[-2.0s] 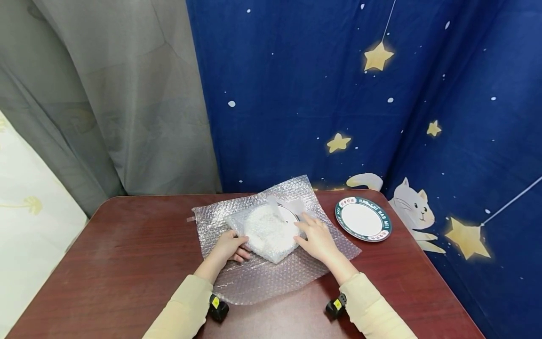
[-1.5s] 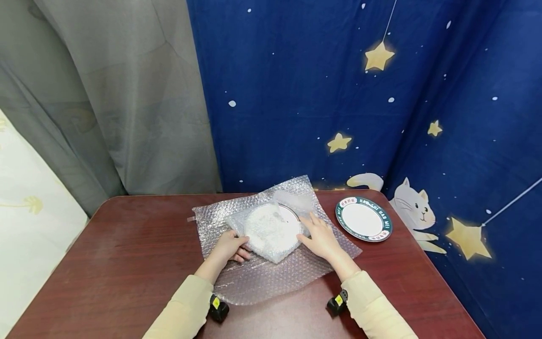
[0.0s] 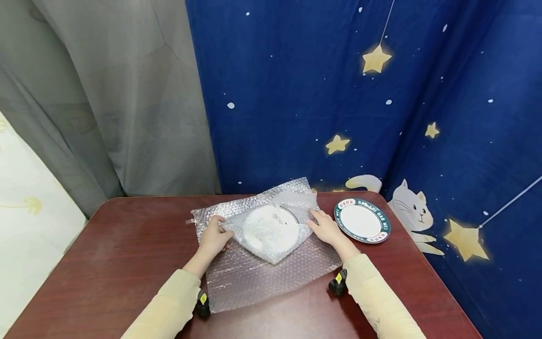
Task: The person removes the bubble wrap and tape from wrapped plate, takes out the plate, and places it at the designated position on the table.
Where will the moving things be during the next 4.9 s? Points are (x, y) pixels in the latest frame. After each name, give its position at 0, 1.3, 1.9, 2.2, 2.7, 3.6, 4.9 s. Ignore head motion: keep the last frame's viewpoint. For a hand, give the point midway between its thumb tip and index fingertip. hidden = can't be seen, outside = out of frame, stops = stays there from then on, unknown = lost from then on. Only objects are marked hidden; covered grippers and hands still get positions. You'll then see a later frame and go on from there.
left hand: (224, 227) (228, 218) (229, 211) (229, 210) (225, 213) (223, 218) (218, 233)
right hand: (305, 216) (302, 216) (302, 215) (302, 215) (302, 217) (306, 220) (307, 233)

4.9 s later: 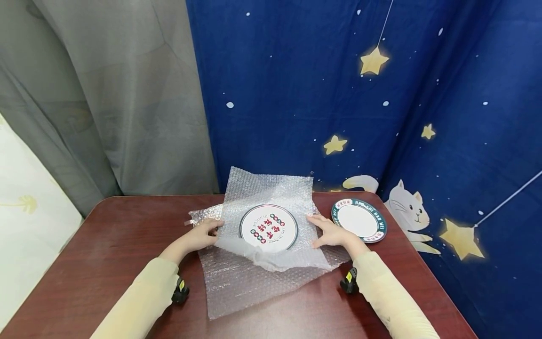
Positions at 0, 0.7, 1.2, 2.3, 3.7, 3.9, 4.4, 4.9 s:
left hand: (216, 231) (218, 241) (219, 247) stops
right hand: (304, 232) (306, 239) (307, 242) (307, 245) (293, 227) (291, 231) (289, 235) (289, 237)

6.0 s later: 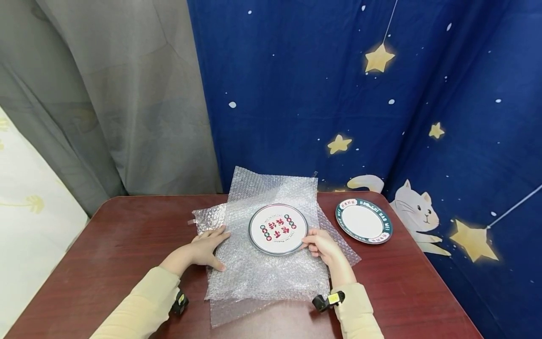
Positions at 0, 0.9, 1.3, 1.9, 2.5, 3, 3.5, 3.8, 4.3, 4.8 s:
white plate with red characters: (278, 229) (283, 224) (289, 219) (303, 213) (319, 207) (331, 206) (342, 208) (347, 209) (354, 213) (361, 216)
right hand: (298, 241) (301, 239) (305, 236) (318, 231) (332, 228) (340, 228) (346, 229) (350, 230) (356, 232) (362, 233)

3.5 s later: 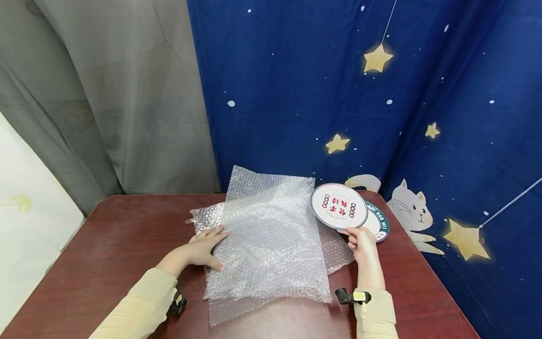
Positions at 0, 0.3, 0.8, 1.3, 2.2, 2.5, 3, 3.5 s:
white plate with red characters: (340, 207) (345, 208) (352, 212) (359, 215) (363, 219) stops
right hand: (343, 228) (347, 229) (353, 231) (359, 232) (363, 235) (364, 237) (360, 240) (359, 244)

